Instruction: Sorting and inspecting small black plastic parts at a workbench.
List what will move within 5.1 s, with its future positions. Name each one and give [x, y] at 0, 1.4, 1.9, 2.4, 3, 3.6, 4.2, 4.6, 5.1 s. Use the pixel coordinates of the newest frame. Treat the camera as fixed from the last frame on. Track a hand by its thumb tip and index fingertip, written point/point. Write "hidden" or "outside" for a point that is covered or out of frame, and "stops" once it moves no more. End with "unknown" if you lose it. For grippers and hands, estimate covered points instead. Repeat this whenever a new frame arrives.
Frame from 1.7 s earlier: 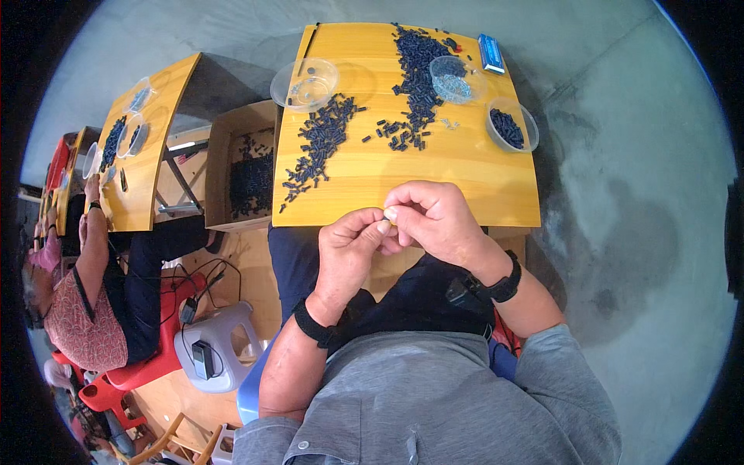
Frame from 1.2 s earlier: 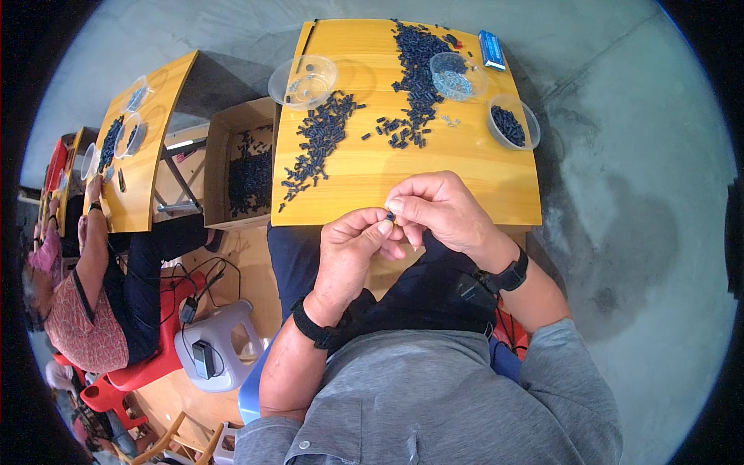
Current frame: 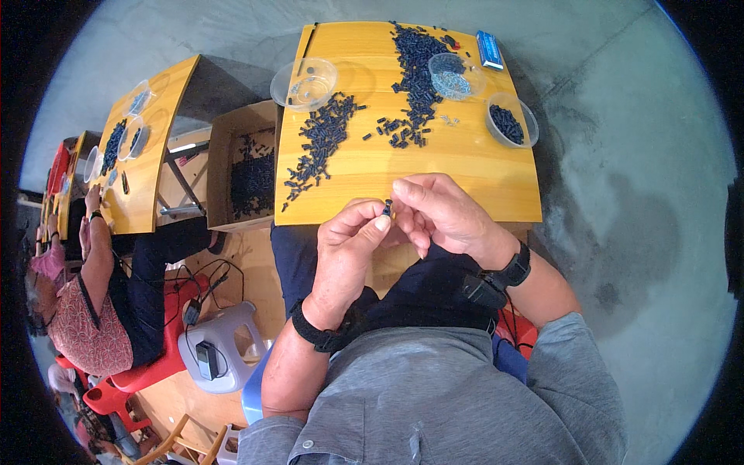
small black plastic sleeve: hidden hidden hidden hidden hidden hidden [379, 156] [377, 170] [383, 190]
tiny pale blue metal insert: hidden hidden hidden hidden hidden hidden hidden [442, 152] [406, 175]
left hand: [382, 218]/[392, 214] [376, 220]/[388, 214] [372, 223]/[371, 212] [361, 168]/[361, 165] [358, 153]/[350, 139] [365, 146]/[359, 141] [375, 160]/[379, 157] [374, 177]/[380, 170] [378, 195]/[385, 192]
right hand: [403, 184]/[399, 211] [391, 192]/[395, 236] [497, 120]/[497, 137] [452, 144]/[455, 145] [453, 132]/[454, 130] [456, 131]/[457, 133] [463, 139]/[462, 139] [444, 154]/[441, 155] [416, 176]/[411, 178]

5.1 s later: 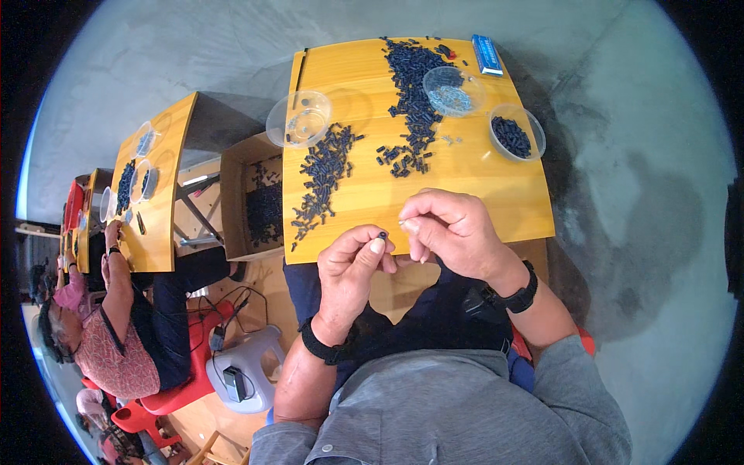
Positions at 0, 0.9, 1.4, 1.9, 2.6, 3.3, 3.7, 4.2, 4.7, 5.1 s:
small black plastic sleeve: [382, 235] [394, 256] [396, 257] [397, 257] [392, 256] [383, 253] [384, 254] [384, 255] [385, 254] [373, 236]
small black plastic plug: hidden hidden hidden hidden [428, 156] [395, 236] [387, 243] [387, 243] [380, 243] [381, 222]
tiny pale blue metal insert: [401, 222] [394, 254] hidden hidden hidden hidden hidden hidden hidden hidden
left hand: [377, 241]/[385, 236] [393, 263]/[398, 258] [392, 268]/[397, 265] [393, 262]/[399, 262] [389, 261]/[395, 261] [379, 259]/[388, 254] [379, 259]/[390, 259] [381, 261]/[390, 260] [382, 258]/[392, 257] [365, 223]/[368, 222]
right hand: [412, 222]/[406, 225] [404, 253]/[402, 256] [403, 263]/[404, 266] [431, 200]/[429, 197] [435, 171]/[433, 168] [399, 238]/[397, 238] [391, 247]/[389, 246] [392, 249]/[390, 249] [392, 243]/[388, 244] [400, 217]/[396, 217]

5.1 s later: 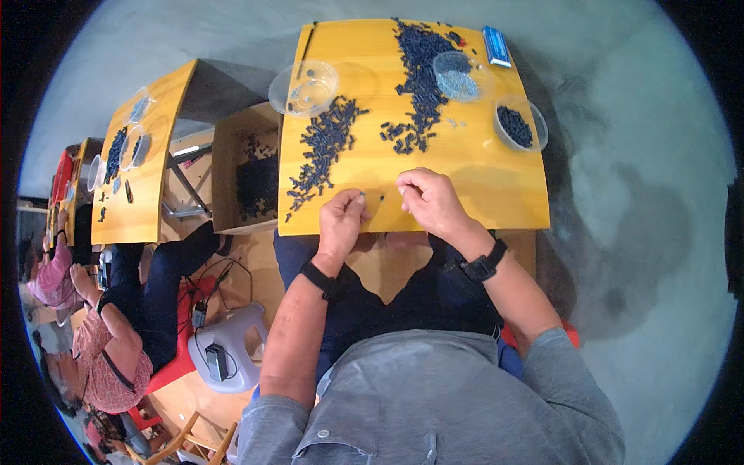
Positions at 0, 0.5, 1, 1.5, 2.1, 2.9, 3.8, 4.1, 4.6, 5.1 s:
small black plastic sleeve: [376, 210] [364, 196] [359, 213] [358, 215] [369, 219] [369, 228] [372, 232] [371, 232] [373, 236] [376, 239]
small black plastic plug: [381, 198] [381, 198] hidden hidden [388, 202] [374, 224] [377, 227] [376, 225] [377, 231] [380, 232]
left hand: [365, 198]/[368, 197] [363, 201]/[365, 198] [358, 219]/[362, 214] [356, 220]/[361, 217] [366, 226]/[372, 221] [367, 236]/[374, 227] [368, 239]/[374, 234] [368, 239]/[374, 233] [369, 241]/[376, 240] unknown
right hand: [403, 193]/[399, 193] [391, 182]/[401, 167] [384, 161]/[394, 160] [387, 163]/[388, 162] [400, 190]/[391, 198] [386, 211]/[377, 220] [390, 216]/[380, 223] [390, 209]/[381, 220] [388, 214]/[380, 229] [392, 218]/[384, 231]

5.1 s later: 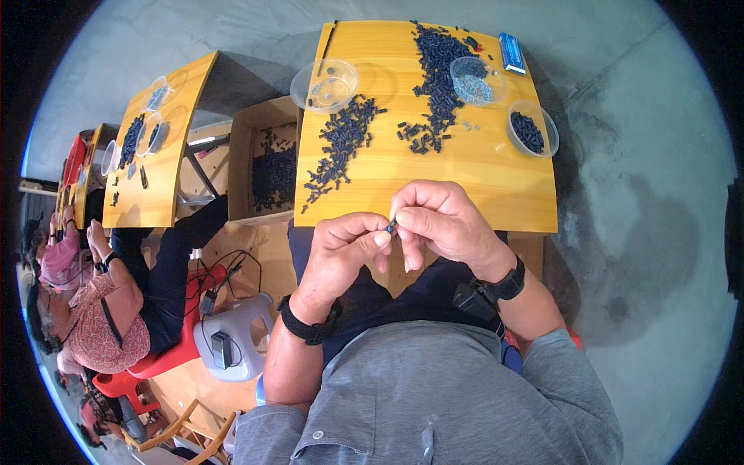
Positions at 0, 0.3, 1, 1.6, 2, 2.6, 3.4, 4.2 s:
small black plastic sleeve: [388, 232] [390, 233] [394, 233] [409, 224] [409, 246] [411, 241] hidden [403, 230]
small black plastic plug: [393, 224] [393, 226] [393, 230] [410, 218] hidden hidden hidden [405, 227]
right hand: [406, 211]/[397, 223] [403, 214]/[398, 227] [405, 222]/[401, 234] [423, 191]/[413, 239] [410, 221]/[417, 273] [411, 217]/[423, 267] [391, 228]/[402, 262] [410, 208]/[410, 257]

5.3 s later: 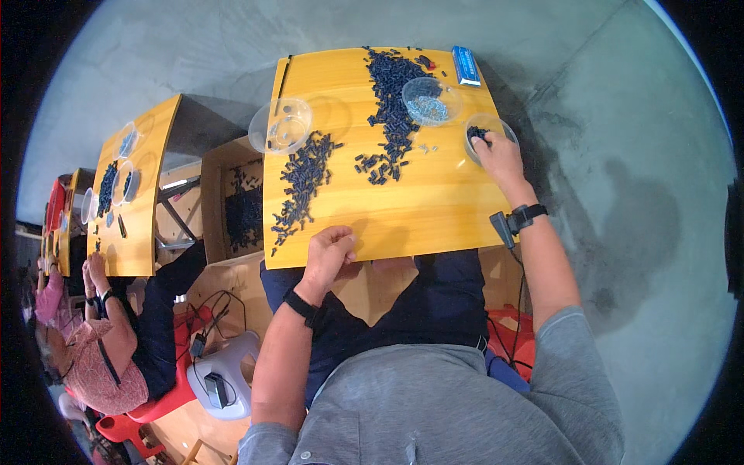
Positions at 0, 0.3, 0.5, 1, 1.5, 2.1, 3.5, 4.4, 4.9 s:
small black plastic sleeve: hidden hidden [396, 172] [399, 174] [382, 203] [370, 231] hidden [373, 273] [369, 256]
tiny pale blue metal insert: hidden hidden hidden hidden hidden hidden hidden [423, 149] [420, 181]
left hand: [352, 237]/[353, 233] [345, 230]/[348, 230] [346, 229]/[349, 230] [344, 230]/[348, 228] [353, 234]/[354, 225] [371, 239]/[371, 229] [364, 260]/[368, 262] [368, 277]/[372, 277] [367, 260]/[374, 262]
right hand: [478, 139]/[485, 147] [407, 174]/[409, 170] [397, 178]/[399, 170] [396, 181]/[399, 170] [381, 208]/[380, 207] [375, 236]/[372, 232] [375, 259]/[368, 257] [423, 153]/[430, 155] [423, 174]/[422, 177]

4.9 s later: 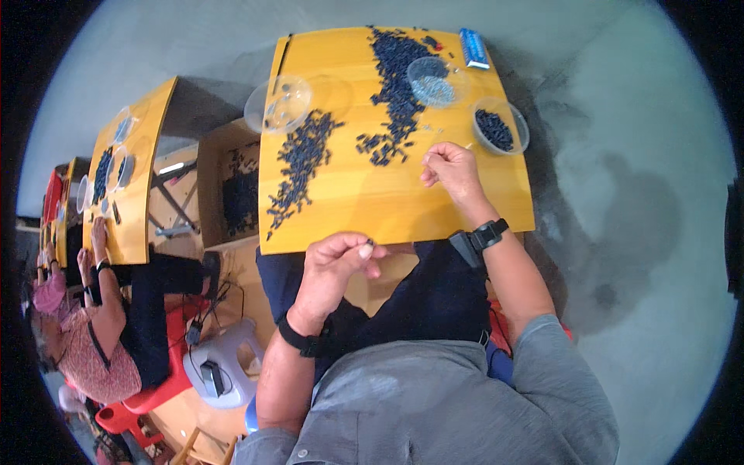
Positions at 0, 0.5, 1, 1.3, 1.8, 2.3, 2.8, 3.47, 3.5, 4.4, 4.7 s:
small black plastic sleeve: [370, 242] [370, 247] [372, 255] [373, 258] [370, 259] [367, 253] [367, 255] [366, 256] [366, 256] [371, 254] [373, 254]
tiny pale blue metal insert: [424, 164] [381, 234] [370, 254] [371, 257] [370, 254] [368, 252] hidden hidden hidden hidden hidden
left hand: [367, 246]/[374, 249] [366, 254]/[372, 251] [367, 262]/[374, 257] [370, 264]/[377, 257] [371, 265]/[377, 261] [365, 260]/[372, 256] [369, 263]/[377, 261] stops
right hand: [428, 156]/[426, 159] [392, 227]/[384, 228] [382, 252]/[375, 256] [384, 257]/[376, 258] [381, 262]/[374, 264] [383, 251]/[373, 252] [383, 262]/[376, 260] [381, 256]/[374, 252] [380, 256]/[374, 252] [378, 261]/[375, 260] [406, 193]/[405, 195]

